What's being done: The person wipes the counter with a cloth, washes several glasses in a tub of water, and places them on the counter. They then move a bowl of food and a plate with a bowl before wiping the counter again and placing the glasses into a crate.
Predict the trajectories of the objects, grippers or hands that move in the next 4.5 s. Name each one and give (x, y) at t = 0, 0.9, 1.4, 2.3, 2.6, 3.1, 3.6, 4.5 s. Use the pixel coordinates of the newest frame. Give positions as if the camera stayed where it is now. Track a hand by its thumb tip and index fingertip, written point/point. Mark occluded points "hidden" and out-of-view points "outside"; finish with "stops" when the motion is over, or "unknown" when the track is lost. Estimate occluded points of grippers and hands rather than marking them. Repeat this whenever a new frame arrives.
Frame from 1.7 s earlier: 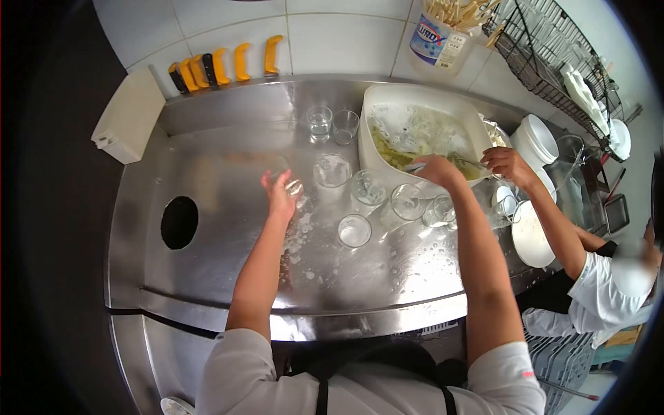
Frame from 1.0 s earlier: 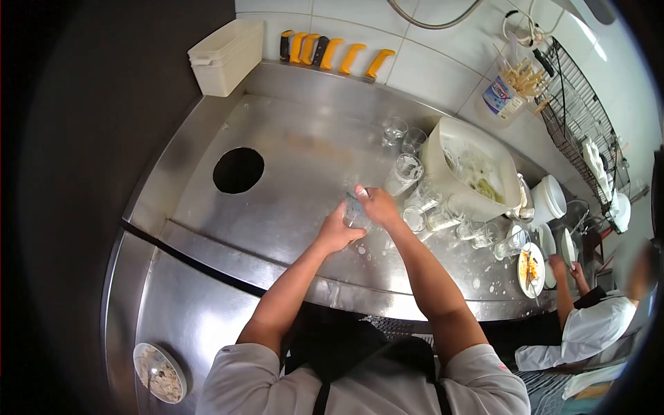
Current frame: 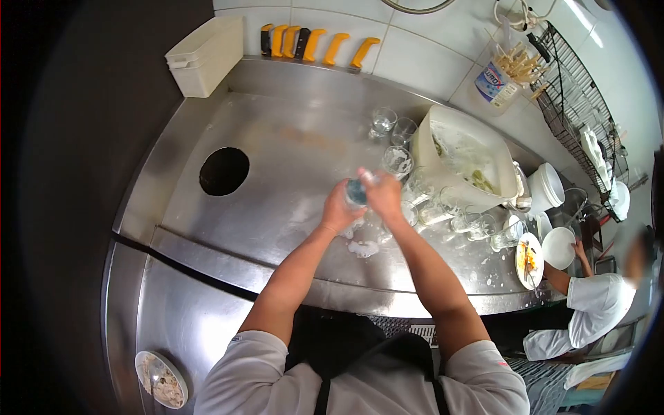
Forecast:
blue-green scouring sponge: (356, 192) (465, 178) (461, 176) (337, 220) (329, 244) (392, 203) (450, 162) (455, 170)
short clear drinking glass: (354, 197) (383, 193) stops
short clear drinking glass: (382, 122) (384, 119) (357, 141) (342, 230) (327, 242) (333, 230) (375, 223) (375, 223)
left hand: (366, 209)/(349, 179) (390, 134)/(372, 106) (368, 139)/(349, 131) (348, 245)/(350, 214) (327, 259)/(342, 237) (347, 248)/(343, 216) (350, 226)/(355, 211) (396, 146)/(390, 138)
right hand: (359, 170)/(370, 181) (474, 154)/(480, 167) (472, 155)/(481, 165) (348, 201)/(350, 218) (332, 253)/(323, 243) (324, 224)/(335, 224) (472, 149)/(472, 158) (472, 153)/(480, 164)

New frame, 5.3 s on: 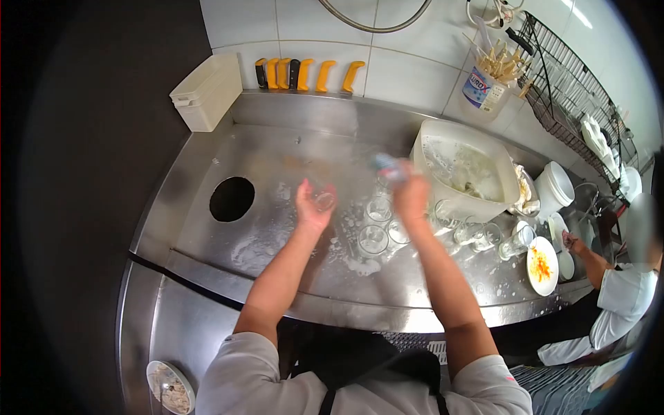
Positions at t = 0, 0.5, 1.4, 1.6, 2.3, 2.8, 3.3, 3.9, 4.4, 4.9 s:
blue-green scouring sponge: (387, 166) (320, 237) (333, 204) (429, 128) (457, 181) stops
short clear drinking glass: (379, 211) (379, 211) (379, 211) (379, 211) (379, 211) hidden hidden (439, 250) hidden hidden
short clear drinking glass: (372, 241) (372, 241) (372, 241) (372, 241) (372, 241) (372, 241) (376, 245) (442, 277) (464, 280) hidden
short clear drinking glass: (322, 199) (310, 244) (309, 248) (314, 249) (394, 278) (483, 280) (483, 280) (499, 269) (491, 271) (491, 271)
short clear drinking glass: (399, 231) (399, 231) (399, 231) (399, 231) (399, 231) (399, 231) (401, 237) (458, 259) (478, 262) hidden
left hand: (305, 180)/(317, 182) (324, 256)/(308, 228) (320, 265)/(312, 241) (323, 270)/(315, 242) (367, 284)/(374, 273) (385, 246)/(390, 227) (387, 239)/(392, 238) (451, 269)/(451, 265) (477, 270)/(487, 254) (401, 357)/(400, 347)
right hand: (389, 174)/(395, 165) (303, 224)/(318, 232) (343, 196)/(353, 210) (434, 140)/(445, 139) (385, 296)/(389, 283) (463, 289)/(479, 275) (470, 328)/(481, 318) (495, 285)/(506, 279) outside (446, 412)/(446, 412)

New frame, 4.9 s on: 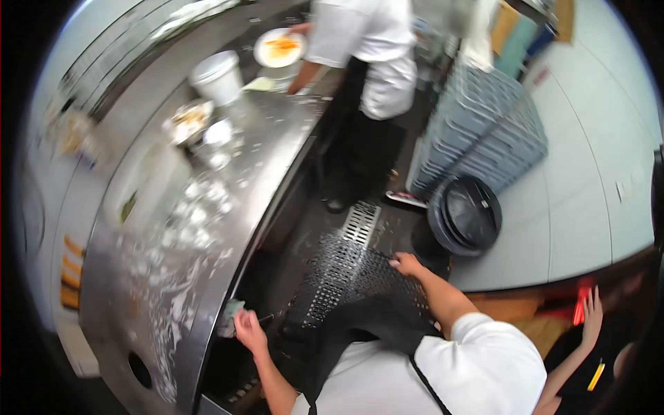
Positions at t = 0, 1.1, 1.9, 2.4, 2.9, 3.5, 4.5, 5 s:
left hand: (252, 314)/(245, 309) (268, 322)/(266, 323) (298, 304)/(294, 308) (372, 312)/(371, 316) (404, 322)/(403, 324) (387, 308)/(391, 312) (360, 259)/(355, 268) (333, 232)/(326, 235)
right hand: (389, 263)/(393, 260) (397, 261)/(402, 260) (358, 193)/(361, 193) (380, 202)/(382, 201) (386, 189)/(385, 186) (391, 182)/(390, 180) (344, 164)/(339, 164) (334, 150)/(330, 151)

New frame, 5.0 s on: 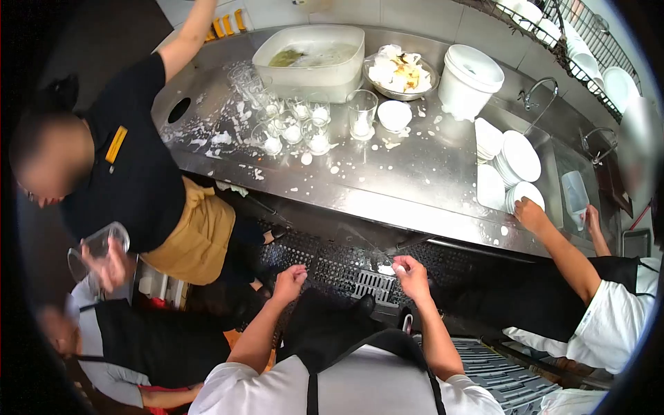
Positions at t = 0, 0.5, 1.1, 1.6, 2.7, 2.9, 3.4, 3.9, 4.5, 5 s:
left hand: (304, 275)/(303, 268) (321, 212)/(326, 214) (338, 183)/(338, 198) (452, 154)/(448, 163) (538, 148)/(535, 142) (523, 164)/(520, 155) (456, 154)/(454, 144) (263, 273)/(269, 286) (228, 335)/(231, 333) (167, 304)/(166, 305)
right hand: (395, 266)/(396, 261) (426, 200)/(429, 198) (515, 104)/(528, 99) (536, 124)/(539, 125) (529, 138)/(528, 136) (537, 126)/(533, 123) (496, 123)/(501, 118) (469, 153)/(465, 153) (212, 231)/(214, 232) (136, 200)/(146, 196)

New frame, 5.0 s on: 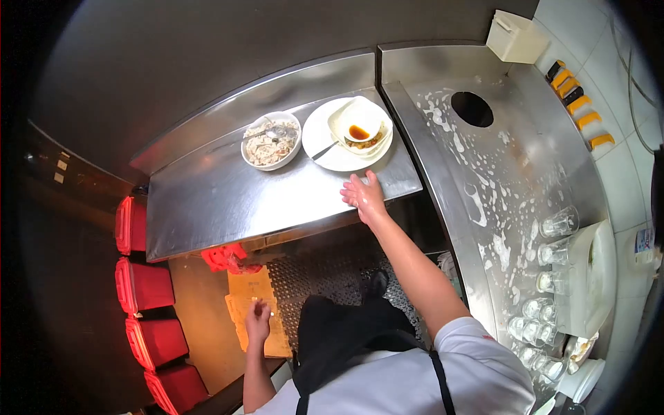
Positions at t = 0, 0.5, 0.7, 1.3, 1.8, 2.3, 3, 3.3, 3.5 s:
white plate with stacked dishes: (348, 134) (352, 141) (365, 165) (428, 290) (486, 395) (519, 405) (528, 402) (530, 405) (526, 409)
left hand: (268, 308)/(262, 300) (272, 213)/(276, 203) (279, 197)/(283, 187) (339, 206)/(348, 198) (404, 269)/(412, 260) (437, 307)/(445, 295) (415, 307)/(422, 289) (372, 290)/(374, 273) (379, 260)/(400, 236)
right hand: (352, 176)/(364, 174) (361, 172)/(367, 163) (372, 201)/(382, 191) (400, 335)/(418, 330) outside (508, 412)/(511, 414) (540, 381)/(545, 377) outside/(546, 410) outside/(560, 414)

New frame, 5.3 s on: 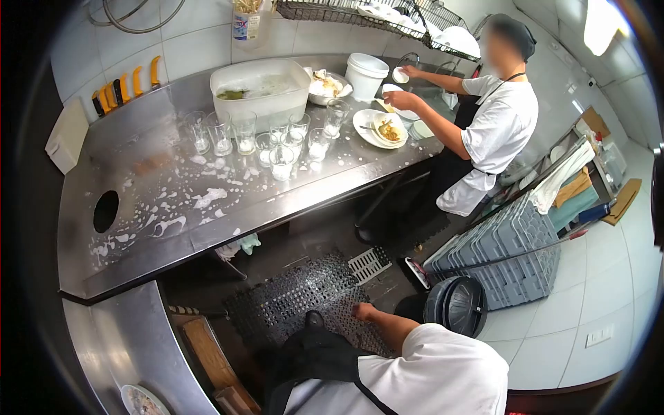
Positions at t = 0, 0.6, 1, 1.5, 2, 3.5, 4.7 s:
long metal serving spoon: outside outside outside outside outside (298, 260) (336, 188)

